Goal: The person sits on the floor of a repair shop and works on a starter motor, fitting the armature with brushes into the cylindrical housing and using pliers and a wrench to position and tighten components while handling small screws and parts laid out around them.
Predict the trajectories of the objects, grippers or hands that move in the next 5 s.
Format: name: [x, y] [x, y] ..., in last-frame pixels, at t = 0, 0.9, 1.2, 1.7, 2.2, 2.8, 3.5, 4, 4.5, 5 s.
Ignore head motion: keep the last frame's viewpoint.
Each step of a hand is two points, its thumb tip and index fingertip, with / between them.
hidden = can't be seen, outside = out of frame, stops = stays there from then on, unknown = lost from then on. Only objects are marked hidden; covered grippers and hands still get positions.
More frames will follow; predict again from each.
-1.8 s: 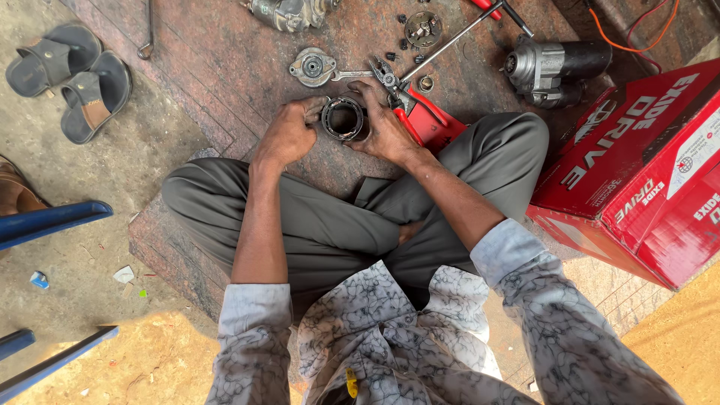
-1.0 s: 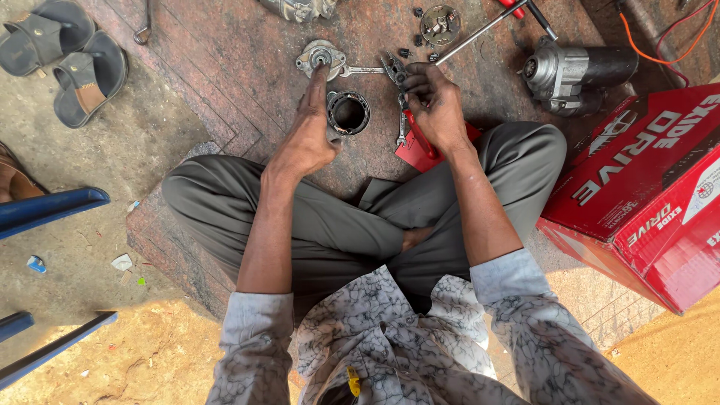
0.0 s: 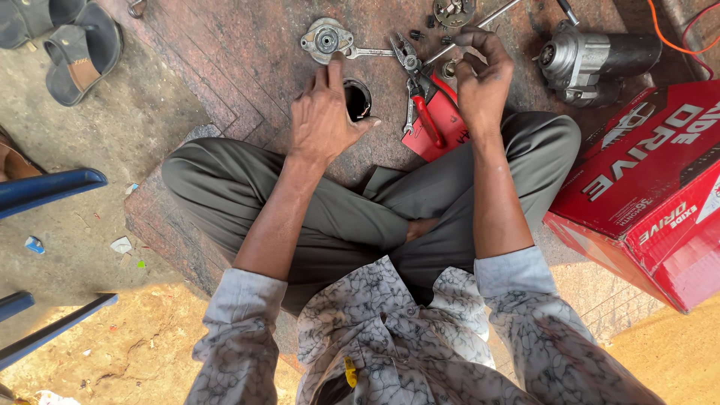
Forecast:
cylindrical motor housing: [356, 100] [347, 107] [349, 99] [345, 97] [349, 102] [357, 92] [369, 77] [382, 77] stops
red-handled pliers: [420, 84] [420, 84] [420, 84] [420, 84] [420, 84] [420, 84] [428, 79] [433, 116] [418, 102] [412, 101]
left hand: [371, 129]/[335, 51] [366, 88]/[353, 70] [355, 101]/[349, 87] [357, 105]/[348, 86] [352, 104]/[348, 84] [366, 115]/[342, 67] [366, 111]/[367, 45] [368, 112]/[375, 47] [368, 112]/[373, 49] [364, 106]/[374, 46]
right hand: [461, 60]/[459, 41] [422, 82]/[419, 66] [423, 81]/[421, 67] [423, 82]/[421, 67] [426, 109]/[434, 77] [378, 96]/[382, 103] [427, 94]/[446, 78] [461, 148]/[456, 142] [432, 125]/[454, 124] [424, 131]/[456, 128]

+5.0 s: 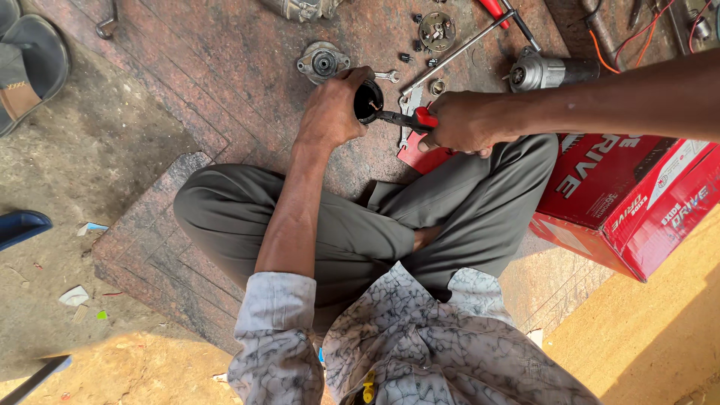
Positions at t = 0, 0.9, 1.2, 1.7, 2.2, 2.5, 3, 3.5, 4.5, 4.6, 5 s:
cylindrical motor housing: [367, 100] [341, 87] [337, 83] [335, 84] [334, 83] [337, 84] [350, 83] [357, 90] stops
red-handled pliers: [419, 121] [451, 109] [430, 105] [429, 114] [437, 131] stops
flat metal file: [413, 99] [413, 99] [413, 99] [413, 99] [413, 99] [401, 101] [382, 104] [417, 87] [381, 113] stops
left hand: [359, 125]/[368, 68] [349, 118]/[346, 55] [345, 116]/[344, 41] [352, 115]/[331, 37] [351, 116]/[329, 41] [351, 116]/[329, 43] [365, 116]/[353, 48] [218, 18]/outside [347, 119]/[369, 63] [348, 118]/[374, 80] [356, 120]/[365, 65]
right hand: [423, 147]/[450, 142] [456, 131]/[454, 105] [455, 105]/[439, 87] [444, 107]/[425, 98] [418, 94]/[399, 92] [435, 87]/[422, 82] [389, 121]/[396, 108] [418, 102]/[423, 99] [389, 132]/[389, 112] [386, 128]/[386, 111] [382, 126]/[382, 111]

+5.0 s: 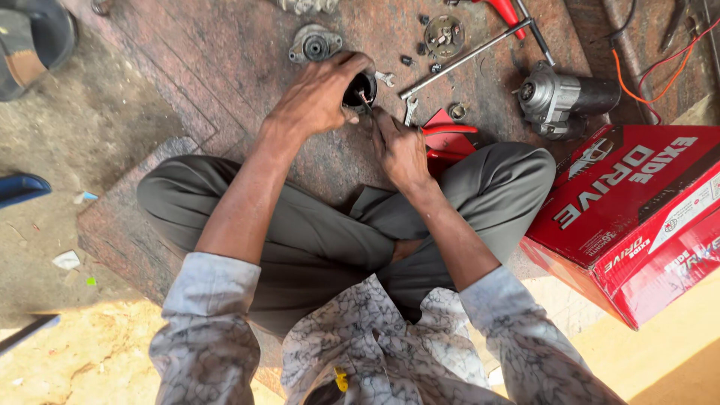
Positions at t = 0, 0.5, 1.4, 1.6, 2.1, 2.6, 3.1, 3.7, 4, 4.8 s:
cylindrical motor housing: [359, 91] [360, 89] [357, 86] [356, 85] [354, 81] [353, 80] [351, 81] [347, 81] [348, 73] [339, 69]
flat metal file: [372, 113] [373, 117] [371, 115] [371, 110] [371, 107] [369, 103] [369, 112] [382, 115] [421, 75] outside
left hand: [349, 120]/[362, 65] [338, 113]/[363, 58] [353, 118]/[366, 53] [350, 115]/[362, 61] [352, 114]/[363, 60] [351, 118]/[360, 64] [353, 116]/[359, 48] [352, 117]/[363, 52] [353, 114]/[358, 44] [355, 108]/[343, 40]
right hand: [376, 129]/[378, 114] [378, 130]/[379, 117] [375, 130]/[376, 115] [374, 130]/[377, 116] [372, 126]/[375, 114] [370, 124]/[375, 115] [369, 123]/[377, 118] [385, 114]/[385, 119] [424, 69]/[412, 76] [431, 9]/[433, 13]

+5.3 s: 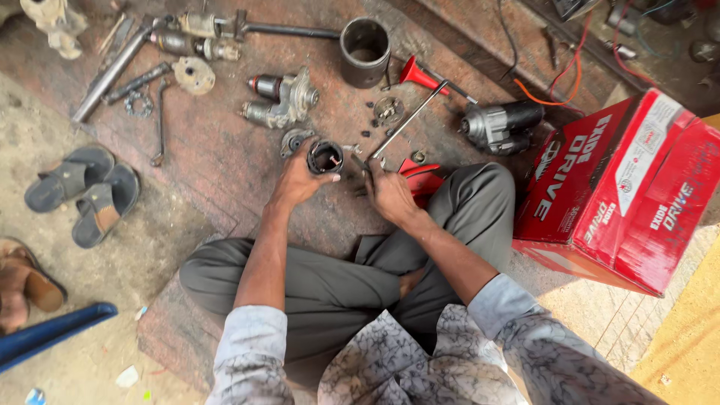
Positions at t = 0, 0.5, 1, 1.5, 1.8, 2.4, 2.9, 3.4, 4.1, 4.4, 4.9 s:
flat metal file: [361, 164] [347, 173] [346, 175] [347, 179] [346, 180] [400, 112] [395, 160] [379, 157] [373, 150] [371, 147] [368, 143]
left hand: [337, 178]/[315, 137] [336, 181]/[323, 136] [336, 182]/[323, 137] [334, 182]/[325, 141] [333, 181]/[325, 139] [336, 178]/[326, 137] [337, 176]/[324, 137] [337, 174]/[314, 131] [333, 176]/[321, 150] [331, 169]/[335, 148] [338, 165]/[333, 147]
right hand: [366, 176]/[371, 165] [354, 184]/[353, 173] [351, 185]/[353, 179] [349, 188]/[354, 182] [348, 188]/[353, 183] [397, 128]/[404, 104] [394, 172]/[390, 155] [392, 159]/[382, 147] [350, 128]/[339, 116] [353, 139]/[350, 126] [358, 158]/[353, 143]

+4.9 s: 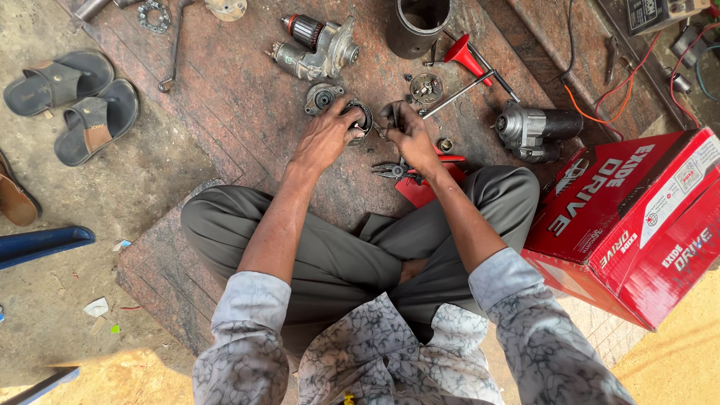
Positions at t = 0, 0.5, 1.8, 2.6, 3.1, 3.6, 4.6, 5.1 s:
flat metal file: [396, 118] [377, 124] hidden [373, 148] [372, 152] [374, 152] stops
left hand: [361, 135]/[359, 114] [352, 137]/[351, 122] [309, 84]/[300, 61] [361, 150]/[353, 90] [360, 154]/[352, 101] [357, 149]/[351, 100] stops
right hand: [382, 132]/[380, 115] [380, 135]/[365, 123] outside [377, 160]/[388, 153] [371, 169]/[381, 162] [374, 166]/[379, 161] [375, 166]/[382, 160] [371, 172]/[376, 161]

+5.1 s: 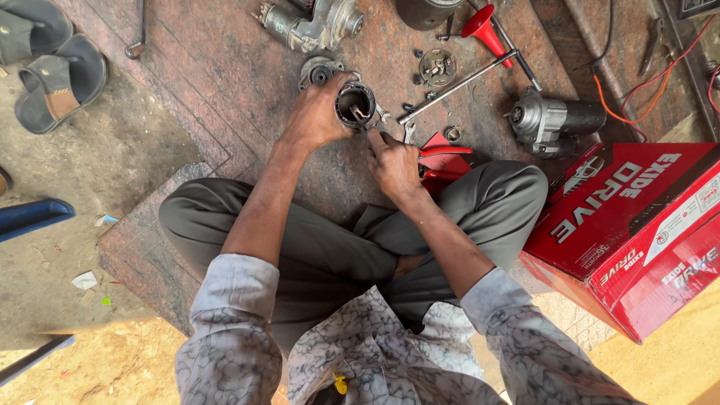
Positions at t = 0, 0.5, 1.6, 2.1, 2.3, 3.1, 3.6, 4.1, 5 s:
right hand: [370, 158]/[376, 147] [370, 157]/[374, 145] [383, 159]/[386, 134] [376, 154]/[377, 134] [376, 152]/[376, 131] [374, 158]/[368, 130] [378, 164]/[371, 134] [381, 158]/[368, 135] [382, 151]/[361, 120]

